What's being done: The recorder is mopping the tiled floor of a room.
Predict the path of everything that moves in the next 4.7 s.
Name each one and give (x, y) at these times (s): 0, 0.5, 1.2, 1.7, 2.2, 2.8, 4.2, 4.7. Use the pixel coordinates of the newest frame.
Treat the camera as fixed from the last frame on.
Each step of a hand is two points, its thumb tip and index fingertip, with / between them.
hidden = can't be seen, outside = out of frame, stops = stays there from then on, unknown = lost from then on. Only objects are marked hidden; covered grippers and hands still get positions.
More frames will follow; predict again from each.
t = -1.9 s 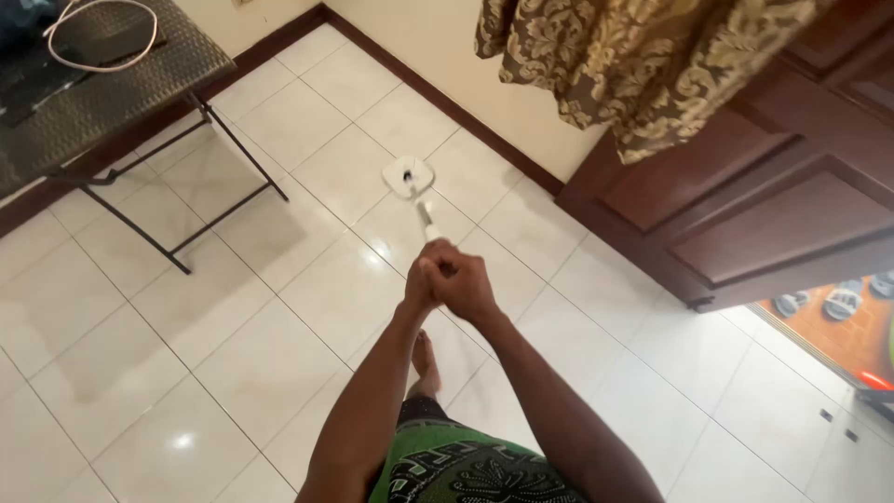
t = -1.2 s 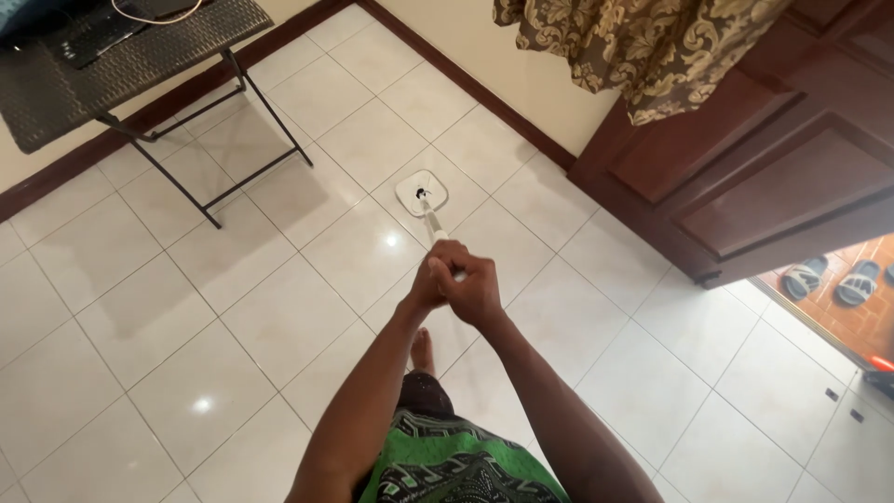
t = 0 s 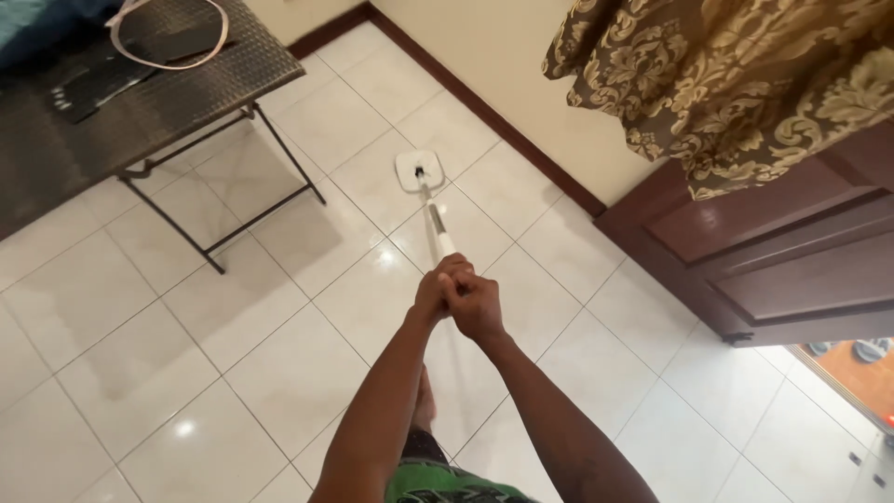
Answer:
white flat mop with square head: (426, 190) (420, 339) (381, 255) (363, 163) (418, 250) (513, 367) (566, 314) (565, 408)
left hand: (469, 286)/(468, 282) (469, 366)/(475, 364) (453, 343)/(449, 327) (419, 265)/(419, 263) (479, 338)/(480, 332) (538, 429)/(533, 406) (564, 400)/(571, 388) (564, 480)/(570, 464)
right hand: (442, 279)/(453, 297) (447, 419)/(443, 421) (421, 341)/(420, 335) (381, 264)/(392, 271) (450, 344)/(453, 349) (523, 457)/(524, 459) (553, 413)/(557, 418) outside

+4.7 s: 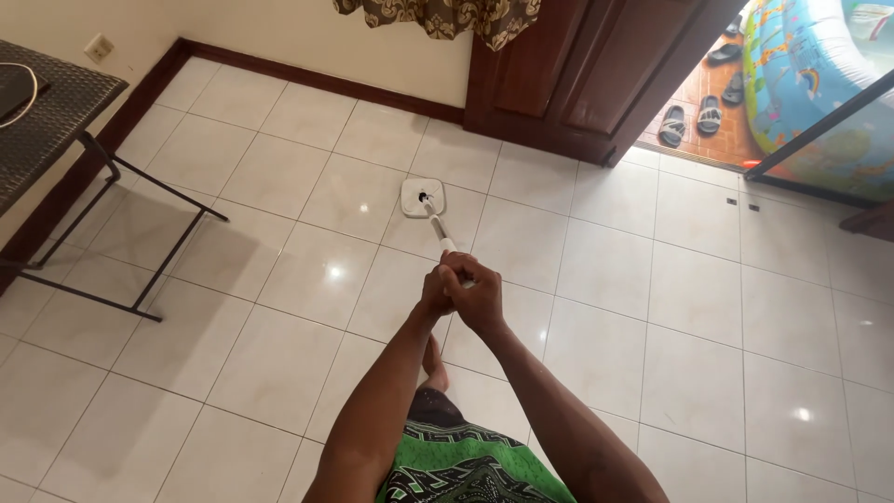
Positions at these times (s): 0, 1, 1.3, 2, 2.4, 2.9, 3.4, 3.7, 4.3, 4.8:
white flat mop with square head: (430, 211) (410, 66) (418, 93) (470, 204) (460, 155) (433, 91) (457, 128) (472, 175) (479, 187) (424, 100)
left hand: (475, 283)/(474, 270) (445, 163)/(443, 155) (455, 172)/(453, 171) (488, 258)/(486, 253) (482, 220)/(484, 211) (470, 176)/(468, 168) (489, 209)/(491, 194) (508, 237)/(501, 223) (514, 249)/(511, 237) (487, 179)/(484, 176)
right hand: (444, 269)/(446, 273) (411, 130)/(421, 142) (420, 149)/(428, 158) (479, 247)/(488, 256) (463, 203)/(473, 211) (441, 152)/(447, 163) (475, 174)/(481, 182) (514, 207)/(514, 213) (513, 240)/(520, 243) (470, 170)/(473, 173)

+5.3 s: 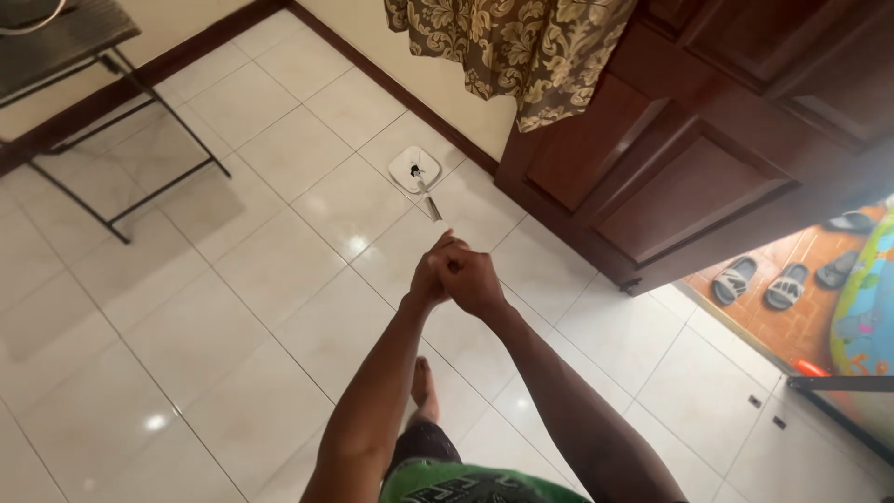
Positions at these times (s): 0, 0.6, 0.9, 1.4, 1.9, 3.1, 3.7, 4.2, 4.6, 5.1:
white flat mop with square head: (422, 186) (464, 338) (470, 340) (411, 216) (374, 181) (350, 282) (263, 163) (282, 273) (288, 380) (253, 307)
left hand: (467, 264)/(468, 260) (513, 370)/(503, 364) (519, 380)/(512, 359) (471, 288)/(472, 282) (428, 256)/(428, 240) (425, 334)/(416, 316) (339, 244)/(338, 230) (363, 334)/(359, 317) (366, 412)/(361, 393) (332, 367)/(334, 360)
right hand: (434, 261)/(436, 261) (503, 428)/(502, 422) (505, 416)/(511, 419) (447, 297)/(452, 297) (396, 248)/(406, 259) (388, 348)/(389, 347) (283, 230)/(288, 238) (310, 333)/(320, 347) (304, 439)/(319, 450) (278, 391)/(290, 393)

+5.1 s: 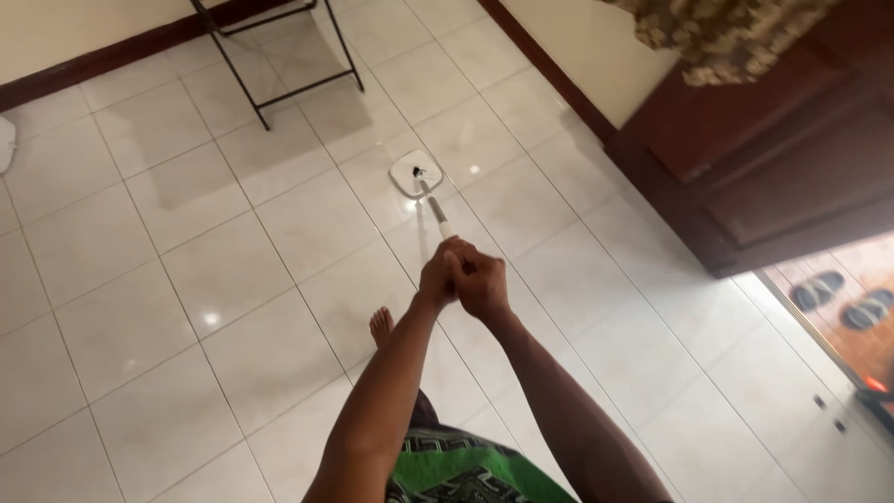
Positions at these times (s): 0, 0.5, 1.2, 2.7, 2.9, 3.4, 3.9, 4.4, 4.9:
white flat mop with square head: (425, 187) (393, 92) (395, 201) (450, 129) (435, 158) (346, 303) (367, 209) (374, 121) (328, 206)
left hand: (468, 263)/(471, 256) (428, 193)/(426, 195) (418, 276)/(432, 278) (465, 222)/(470, 213) (457, 247)/(457, 244) (393, 380)/(403, 366) (398, 322)/(395, 316) (393, 236)/(388, 232) (370, 309)/(374, 298)
right hand: (449, 255)/(454, 263) (390, 180)/(398, 189) (376, 282)/(382, 290) (431, 181)/(437, 181) (410, 223)/(418, 223) (328, 390)/(333, 394) (342, 310)/(349, 316) (350, 208)/(356, 214) (316, 291)/(323, 304)

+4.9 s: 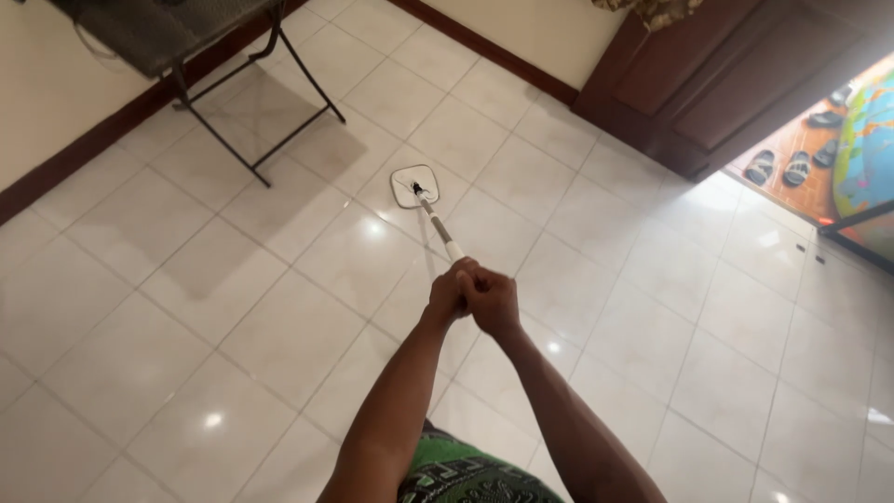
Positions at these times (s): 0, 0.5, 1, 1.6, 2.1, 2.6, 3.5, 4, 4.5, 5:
white flat mop with square head: (425, 203) (419, 322) (393, 263) (351, 158) (331, 264) (323, 400) (292, 172) (268, 254) (273, 393) (275, 353)
left hand: (478, 287)/(478, 276) (472, 374)/(471, 355) (444, 342)/(441, 322) (388, 269)/(387, 266) (384, 359)/(384, 350) (384, 439)/(383, 425) (329, 281)/(332, 279) (319, 351)/(315, 355) (347, 440)/(347, 417) (337, 407)/(340, 397)
right hand: (461, 274)/(466, 285) (463, 380)/(465, 397) (406, 346)/(412, 350) (347, 246)/(356, 256) (335, 359)/(343, 362) (319, 500)/outside (282, 275)/(291, 281) (264, 361)/(275, 366) (260, 502)/(270, 501) (255, 458)/(269, 458)

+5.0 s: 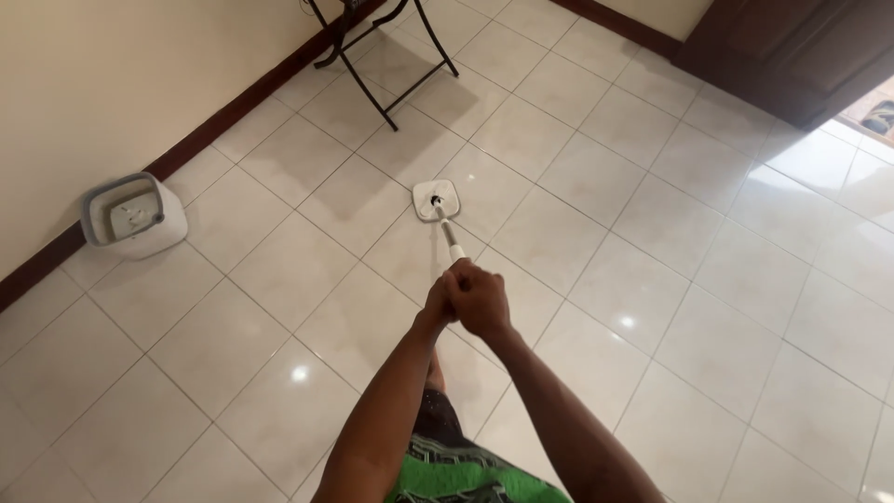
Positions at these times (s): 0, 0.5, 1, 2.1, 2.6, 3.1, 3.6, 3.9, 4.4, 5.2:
white flat mop with square head: (443, 215) (430, 124) (455, 184) (511, 172) (512, 97) (490, 194) (503, 239) (500, 163) (508, 89) (484, 200)
left hand: (477, 281)/(479, 274) (465, 218)/(463, 217) (497, 272)/(496, 258) (511, 261)/(513, 260) (520, 186)/(517, 187) (514, 270)/(515, 267) (510, 308)/(505, 302) (495, 250)/(490, 252) (482, 177)/(483, 177) (478, 284)/(488, 269)
right hand: (446, 274)/(452, 281) (428, 211)/(435, 217) (461, 258)/(466, 263) (479, 262)/(482, 271) (491, 170)/(496, 180) (483, 259)/(487, 262) (467, 295)/(470, 298) (453, 234)/(460, 250) (445, 147)/(448, 159) (443, 239)/(443, 251)

